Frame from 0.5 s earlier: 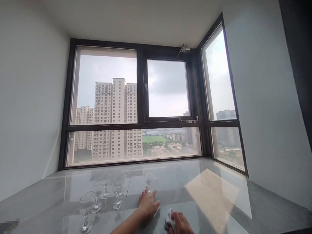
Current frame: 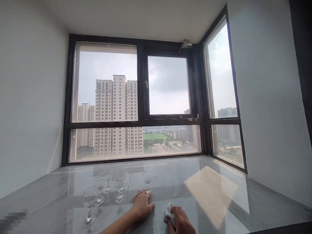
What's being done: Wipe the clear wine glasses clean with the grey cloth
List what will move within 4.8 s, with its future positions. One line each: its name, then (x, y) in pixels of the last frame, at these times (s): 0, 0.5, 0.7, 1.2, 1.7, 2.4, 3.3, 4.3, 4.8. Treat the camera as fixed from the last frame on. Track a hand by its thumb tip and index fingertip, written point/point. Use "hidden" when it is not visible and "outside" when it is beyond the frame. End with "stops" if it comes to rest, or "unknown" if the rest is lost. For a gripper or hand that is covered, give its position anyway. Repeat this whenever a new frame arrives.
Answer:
grey cloth: hidden (169, 215) (169, 215) (169, 216) (168, 212) (167, 210) (171, 199) (167, 207) (168, 206)
clear wine glass: (147, 182) (117, 206) (115, 203) (115, 201) (128, 203) (155, 188) (158, 190) (157, 189) (156, 181)
left hand: (153, 206)/(152, 195) (119, 227)/(121, 217) (117, 225)/(120, 220) (117, 226)/(120, 222) (128, 225)/(132, 225) (152, 199)/(151, 199) (155, 203)/(155, 206) (154, 207)/(155, 209) (157, 208)/(159, 198)

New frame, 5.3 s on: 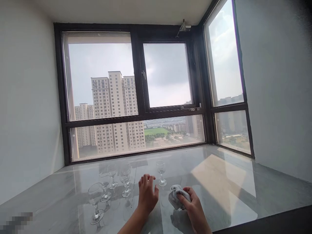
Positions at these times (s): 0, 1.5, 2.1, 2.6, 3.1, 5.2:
grey cloth: (178, 196) (178, 196) (184, 192) (183, 193) stops
clear wine glass: (125, 183) (168, 186) (170, 191) (162, 190) (163, 189) (164, 182)
left hand: (154, 187)/(155, 180) (162, 190)/(164, 182) (163, 197)/(167, 193) (165, 190)/(162, 198) (165, 190)/(165, 197) (146, 209)/(149, 204)
right hand: (178, 191)/(181, 193) (176, 196)/(180, 195) (185, 192)/(190, 192) stops

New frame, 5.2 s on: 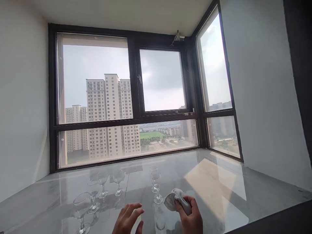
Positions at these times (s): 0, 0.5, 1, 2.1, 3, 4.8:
grey cloth: (176, 200) (177, 201) (176, 200) (181, 201) (181, 200) (178, 207)
clear wine glass: (82, 213) (82, 208) hidden (155, 202) (163, 200) (163, 200)
clear wine glass: (93, 197) (93, 197) (93, 197) (93, 197) (93, 196) (136, 205)
left hand: (138, 218)/(142, 213) (91, 208)/(76, 204) unknown
right hand: (178, 198)/(183, 200) (178, 198)/(183, 200) (177, 199)/(182, 201) (181, 199)/(185, 199) (181, 200)/(186, 201) (183, 211)/(183, 208)

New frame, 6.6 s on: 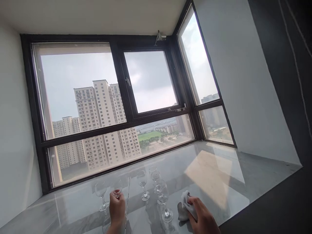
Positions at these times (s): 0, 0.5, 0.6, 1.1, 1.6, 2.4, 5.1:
grey cloth: (186, 207) (171, 218) (170, 218) (168, 220) (189, 208) (189, 208) (190, 204)
clear wine glass: (101, 196) (101, 196) (101, 196) (101, 196) (101, 196) (101, 196) (141, 213)
clear wine glass: (117, 187) (140, 208) (141, 209) (145, 211) (143, 205) (145, 199) (146, 195)
left hand: (121, 191)/(119, 191) (145, 206)/(140, 208) unknown
right hand: (189, 207)/(188, 206) (178, 222)/(173, 223) unknown

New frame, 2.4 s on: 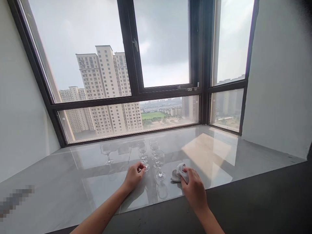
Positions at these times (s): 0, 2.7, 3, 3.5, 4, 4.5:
clear wine glass: (107, 154) (139, 171) (139, 169) (126, 160) (102, 157) (101, 157)
left hand: (144, 168)/(145, 171) (144, 174)/(145, 178) (146, 172)/(145, 177) (131, 172)/(131, 173) (105, 167)/(102, 164) (144, 184)/(146, 172)

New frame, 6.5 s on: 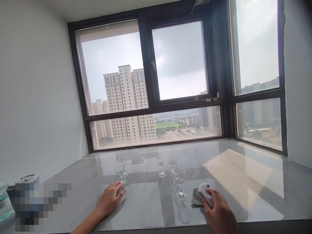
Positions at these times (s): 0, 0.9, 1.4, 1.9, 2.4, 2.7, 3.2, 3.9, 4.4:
clear wine glass: (180, 183) (180, 183) (158, 189) (136, 186) (117, 183) stops
clear wine glass: (161, 164) (161, 164) (161, 164) (161, 164) (161, 164) (161, 164) (160, 163) (142, 164) (138, 166)
left hand: (123, 190)/(125, 185) (174, 210)/(185, 198) (152, 215)/(166, 203) unknown

